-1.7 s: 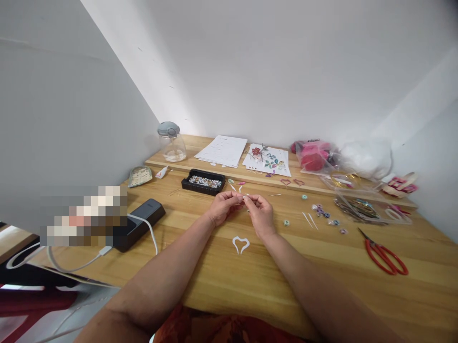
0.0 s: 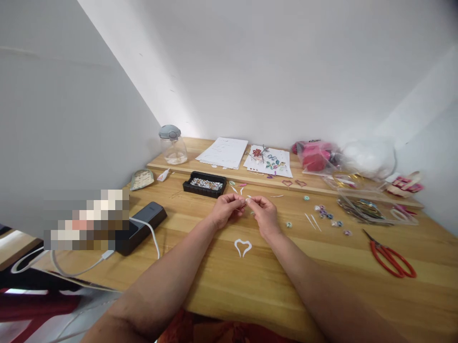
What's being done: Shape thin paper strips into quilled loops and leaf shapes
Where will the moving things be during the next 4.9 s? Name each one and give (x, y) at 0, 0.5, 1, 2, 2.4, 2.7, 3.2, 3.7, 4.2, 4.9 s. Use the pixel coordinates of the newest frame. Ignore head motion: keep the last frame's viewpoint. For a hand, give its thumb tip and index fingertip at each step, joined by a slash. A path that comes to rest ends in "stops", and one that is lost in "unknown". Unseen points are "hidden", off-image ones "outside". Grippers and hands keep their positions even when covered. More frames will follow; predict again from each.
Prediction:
left hand: (248, 201)/(244, 204) (246, 199)/(244, 203) (247, 198)/(244, 201) (243, 198)/(240, 199) (242, 197)/(239, 200) (243, 197)/(240, 200) (231, 186)/(232, 186) (223, 183)/(224, 184) (239, 195)/(242, 192) (246, 198)/(242, 189)

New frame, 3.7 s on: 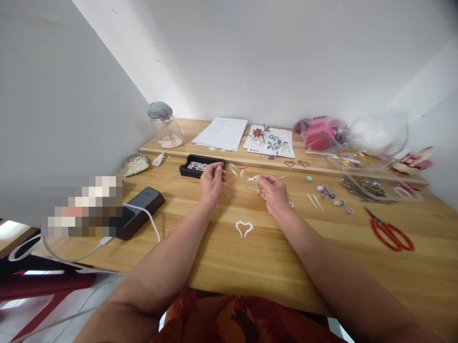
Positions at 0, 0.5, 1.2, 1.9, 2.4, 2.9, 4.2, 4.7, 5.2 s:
curved green and white paper strip: (255, 179) (253, 180) (250, 181) (250, 181) (251, 183) (249, 185) (252, 191) (243, 179) (246, 185)
left hand: (222, 165)/(223, 165) (240, 177)/(242, 173) (248, 180)/(242, 170) (247, 177)/(244, 176) (251, 182)/(247, 181) (250, 181)/(245, 182) (251, 186)/(246, 189) (238, 171)/(235, 174) (246, 182)/(242, 184)
right hand: (256, 177)/(257, 179) (254, 178)/(254, 181) (249, 182)/(250, 184) (250, 181)/(253, 185) (249, 182)/(253, 187) (249, 181)/(251, 186) (250, 181)/(251, 185) (237, 190)/(241, 196) (251, 182)/(251, 186)

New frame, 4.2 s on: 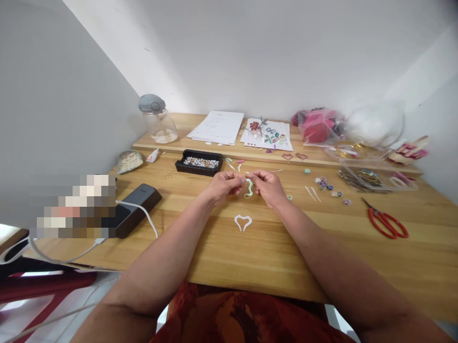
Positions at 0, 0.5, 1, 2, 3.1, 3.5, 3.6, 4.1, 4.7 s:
curved green and white paper strip: (250, 185) (241, 173) (244, 179) (241, 172) (243, 173) (242, 174) (243, 174) (245, 174) (242, 172)
left hand: (248, 180)/(244, 183) (235, 165)/(232, 168) (244, 176)/(240, 178) (240, 167)/(235, 170) (240, 169)/(236, 172) (239, 169)/(236, 173) (239, 169)/(236, 173) (242, 169)/(239, 173) (238, 167)/(236, 170)
right hand: (248, 175)/(249, 179) (235, 184)/(239, 190) (248, 176)/(249, 179) (253, 171)/(250, 173) (242, 180)/(244, 179) (242, 180)/(248, 182) (241, 180)/(248, 182) (256, 168)/(256, 167) (240, 181)/(243, 186)

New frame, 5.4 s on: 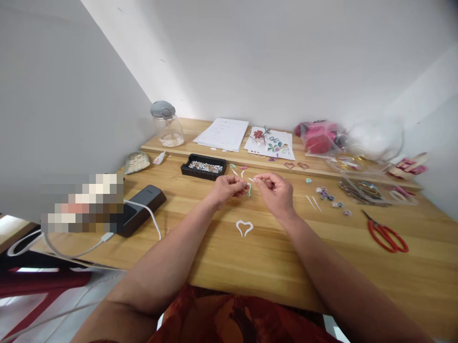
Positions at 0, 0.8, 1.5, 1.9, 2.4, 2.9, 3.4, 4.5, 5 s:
curved green and white paper strip: (250, 188) (243, 177) (254, 193) (246, 179) (250, 187) (252, 185) (243, 179) (254, 187) (245, 178)
left hand: (251, 182)/(246, 186) (242, 173)/(238, 176) (255, 189)/(250, 192) (245, 174)/(241, 178) (251, 183)/(246, 187) (249, 180)/(246, 183) (243, 174)/(239, 178) (251, 183)/(248, 186) (244, 174)/(240, 176)
right hand: (256, 180)/(255, 181) (242, 190)/(247, 194) (254, 181)/(254, 183) (245, 192)/(248, 193) (255, 180)/(256, 182) (248, 187)/(252, 189) (246, 186)/(251, 189) (250, 186)/(253, 186) (244, 188)/(248, 192)

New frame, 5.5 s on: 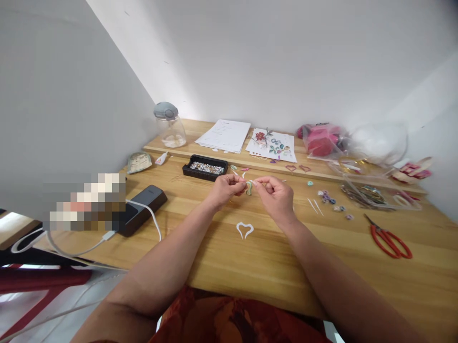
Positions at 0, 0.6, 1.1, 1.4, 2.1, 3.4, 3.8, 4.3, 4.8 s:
curved green and white paper strip: (250, 186) (253, 187) (245, 180) (249, 183) (255, 194) (247, 180) (250, 188) (254, 193) (247, 178)
left hand: (251, 183)/(245, 185) (251, 184)/(248, 186) (243, 174)/(239, 178) (248, 179)/(243, 182) (255, 191)/(251, 193) (246, 178)/(241, 180) (251, 184)/(245, 187) (254, 190)/(250, 193) (245, 177)/(242, 179)
right hand: (256, 183)/(255, 185) (252, 186)/(254, 187) (244, 190)/(249, 194) (256, 181)/(257, 184) (255, 182)/(255, 184) (240, 194)/(244, 199) (257, 182)/(257, 185) (253, 183)/(254, 186) (244, 192)/(246, 193)

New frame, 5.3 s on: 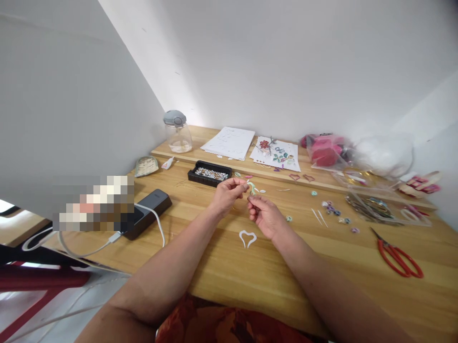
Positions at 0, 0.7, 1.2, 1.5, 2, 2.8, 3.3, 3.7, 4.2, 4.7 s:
curved green and white paper strip: (253, 187) (249, 187) (251, 187) (250, 185) (247, 186) (249, 189) (251, 194) (251, 195) (253, 194) (255, 196)
left hand: (250, 185)/(246, 186) (248, 185)/(244, 186) (250, 185)/(246, 186) (248, 183)/(244, 183) (248, 182)/(242, 184) (251, 185)/(245, 185) (255, 191)/(250, 190) (250, 192)/(249, 191) (252, 193)/(250, 192) (255, 194)/(252, 195)
right hand: (248, 198)/(250, 200) (245, 199)/(248, 205) (248, 199)/(247, 204) (247, 200)/(247, 207) (244, 204)/(241, 201) (251, 197)/(253, 190) (251, 196)/(254, 193) (253, 200)/(253, 196) (257, 196)/(255, 196) (258, 193)/(254, 192)

